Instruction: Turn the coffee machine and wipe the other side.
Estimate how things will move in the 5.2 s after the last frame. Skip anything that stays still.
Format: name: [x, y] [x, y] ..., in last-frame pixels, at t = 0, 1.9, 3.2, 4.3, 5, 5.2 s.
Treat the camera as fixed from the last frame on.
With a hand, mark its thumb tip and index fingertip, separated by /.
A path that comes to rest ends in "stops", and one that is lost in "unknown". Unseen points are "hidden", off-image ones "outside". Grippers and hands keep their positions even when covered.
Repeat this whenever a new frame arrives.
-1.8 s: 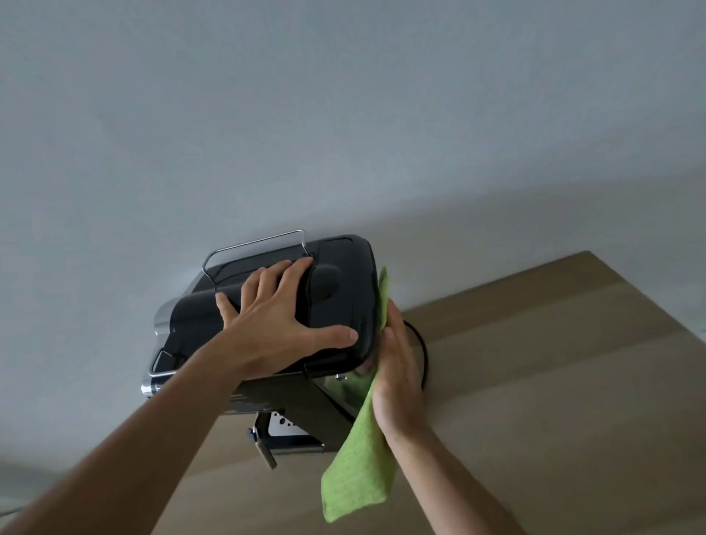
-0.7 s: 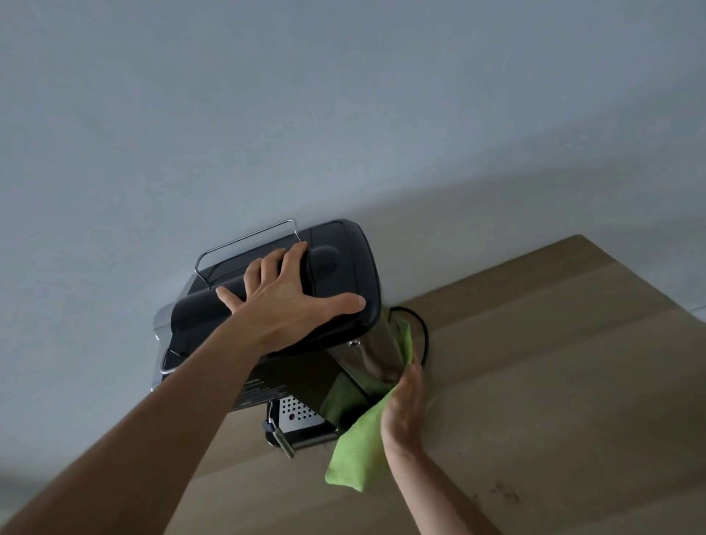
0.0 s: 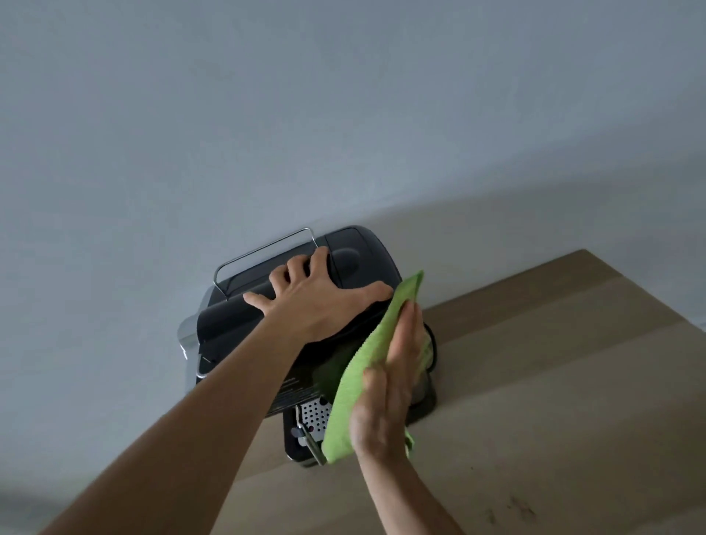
black espresso machine: [307, 336] [295, 344] [308, 331] [306, 350] [292, 383] [289, 393]
green cleaning cloth: [364, 375] [334, 455] [456, 410] [452, 516] stops
left hand: [391, 289]/[330, 245] [341, 303]/[330, 247] [339, 301]/[328, 243] [283, 264]/[257, 236] [241, 307]/[222, 285] [220, 328]/[209, 301]
right hand: [375, 352]/[411, 301] [412, 380]/[424, 381] [411, 339]/[410, 344] [326, 353]/[389, 295] [322, 317]/[374, 277] [328, 309]/[358, 282]

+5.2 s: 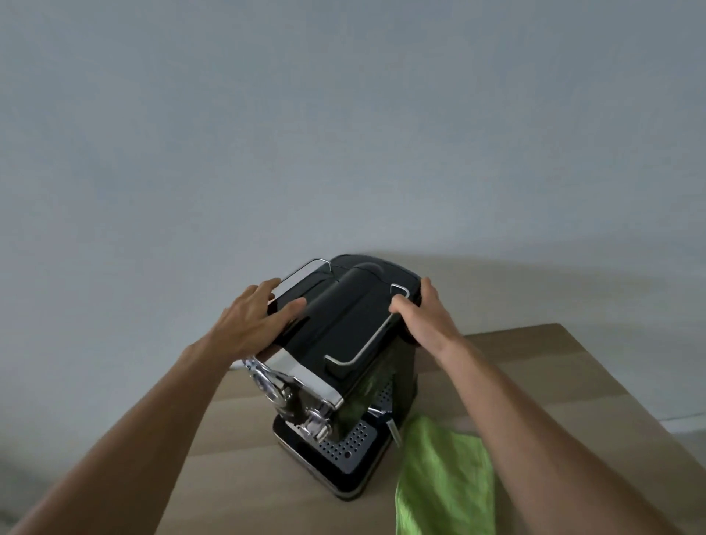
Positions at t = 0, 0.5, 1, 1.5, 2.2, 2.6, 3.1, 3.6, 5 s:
black espresso machine: [336, 362] [350, 363] [355, 363] [357, 362] [357, 364] [359, 364] [357, 357] [357, 348] [355, 364]
green cleaning cloth: [443, 480] [443, 480] [443, 480] [443, 480] [443, 480] [459, 531] [433, 481] [382, 481] outside
left hand: [304, 297]/[282, 279] [343, 356]/[278, 301] [349, 371]/[285, 300] [332, 391]/[292, 298] [355, 352]/[294, 292] [356, 354]/[295, 294] [357, 352]/[296, 295] [352, 350]/[302, 295] [355, 351]/[296, 300]
right hand: [388, 302]/[403, 293] [392, 283]/[388, 282] [408, 316]/[401, 272] [414, 307]/[410, 273] [469, 431]/[492, 420] [496, 469]/[502, 473] [371, 430]/[372, 433] [313, 439]/[303, 421] [409, 461]/[389, 441]

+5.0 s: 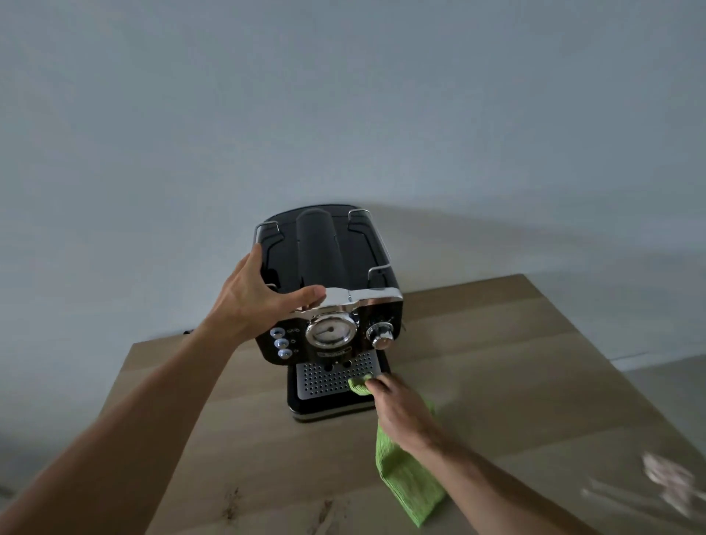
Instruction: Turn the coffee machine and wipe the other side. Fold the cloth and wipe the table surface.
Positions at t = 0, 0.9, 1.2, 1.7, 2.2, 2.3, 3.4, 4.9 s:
green cleaning cloth: [406, 463] outside outside [504, 519] [513, 497] [511, 515] outside outside
left hand: [327, 288]/[269, 247] [339, 305]/[285, 258] [452, 457]/[441, 393] [429, 483]/[394, 423] [358, 454]/[350, 453] [352, 464]/[344, 460] [368, 516]/[361, 491] [363, 477]/[362, 464]
right hand: [382, 397]/[365, 381] [419, 485]/[413, 457] [453, 504]/[454, 469] outside/[506, 518] [520, 482]/[520, 465] [520, 476]/[519, 460] [502, 483]/[501, 473] outside

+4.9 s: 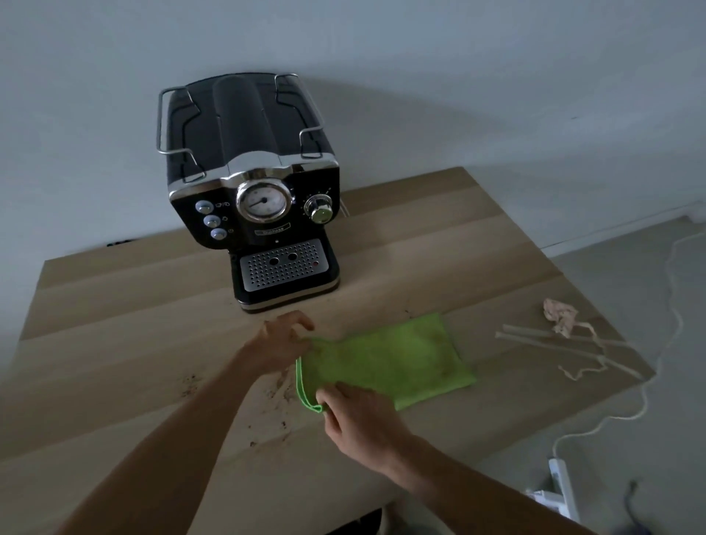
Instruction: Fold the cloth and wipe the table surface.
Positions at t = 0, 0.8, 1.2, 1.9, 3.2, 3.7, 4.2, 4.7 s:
green cleaning cloth: [386, 364] [424, 362] [423, 370] [454, 319] [453, 209] [454, 175] [455, 179] [461, 191]
left hand: [314, 343]/[312, 333] [443, 317]/[449, 306] [443, 318]/[459, 314] [426, 270]/[426, 268] [431, 220]/[407, 202] [427, 224]/[404, 206] [418, 227]/[395, 207] [414, 231]/[388, 213]
right hand: [328, 417]/[322, 406] [464, 372]/[471, 363] [468, 366]/[473, 364] [500, 282]/[503, 271] [446, 211]/[445, 198] [444, 181]/[448, 176] [442, 185]/[446, 168] [462, 196]/[456, 186]

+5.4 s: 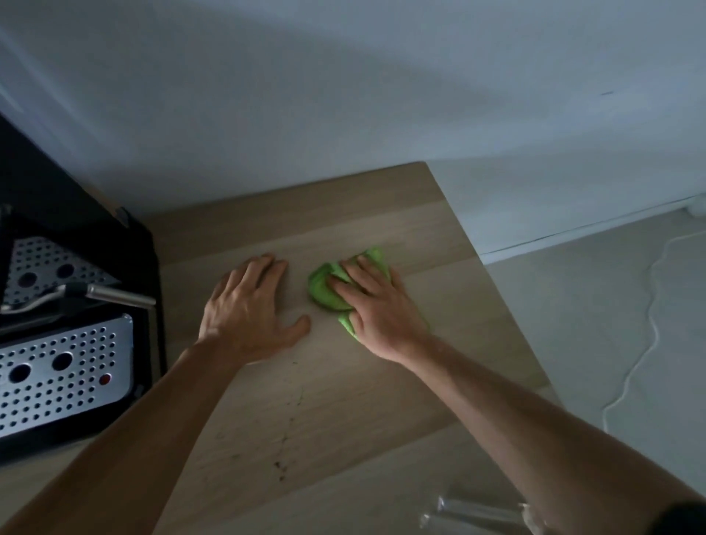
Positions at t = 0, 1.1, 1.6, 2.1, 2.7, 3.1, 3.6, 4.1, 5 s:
green cleaning cloth: [344, 287] [497, 342] [416, 358] [398, 274] [319, 258] [300, 226] [268, 224] [220, 214] [184, 232]
left hand: [310, 320]/[283, 259] [307, 333]/[289, 271] [303, 336]/[288, 273] [282, 335]/[264, 279] [241, 321]/[233, 291] [189, 321]/[182, 318] [134, 344]/[132, 308] [138, 357]/[140, 308] [140, 354]/[145, 305]
right hand: [351, 313]/[334, 284] [475, 352]/[487, 312] [412, 386]/[410, 340] [378, 290]/[392, 254] [313, 277]/[307, 240] [299, 242]/[293, 208] [277, 238]/[267, 217] [231, 237]/[218, 204] [190, 239]/[168, 218]

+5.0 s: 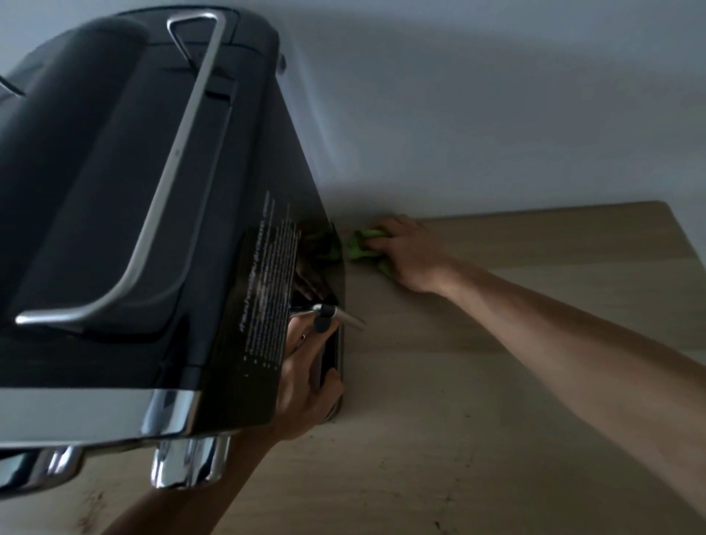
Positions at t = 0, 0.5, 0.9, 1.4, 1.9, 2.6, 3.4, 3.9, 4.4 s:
green cleaning cloth: [371, 248] [380, 305] [388, 291] [385, 240] [409, 255] [402, 239] [485, 291] [421, 366] [381, 367]
left hand: [335, 366]/[340, 317] [334, 368]/[344, 319] [330, 367]/[329, 322] [332, 369]/[330, 325] [327, 366]/[328, 323] [330, 368]/[331, 322] [321, 364]/[321, 326] [343, 368]/[338, 313] [332, 415]/[335, 340]
right hand: [375, 255]/[359, 232] [383, 324]/[356, 305] [377, 303]/[360, 300] [376, 262]/[364, 224] [424, 262]/[400, 237] [403, 259]/[392, 228] [503, 302]/[474, 282] [435, 383]/[416, 346] [369, 389]/[348, 352]

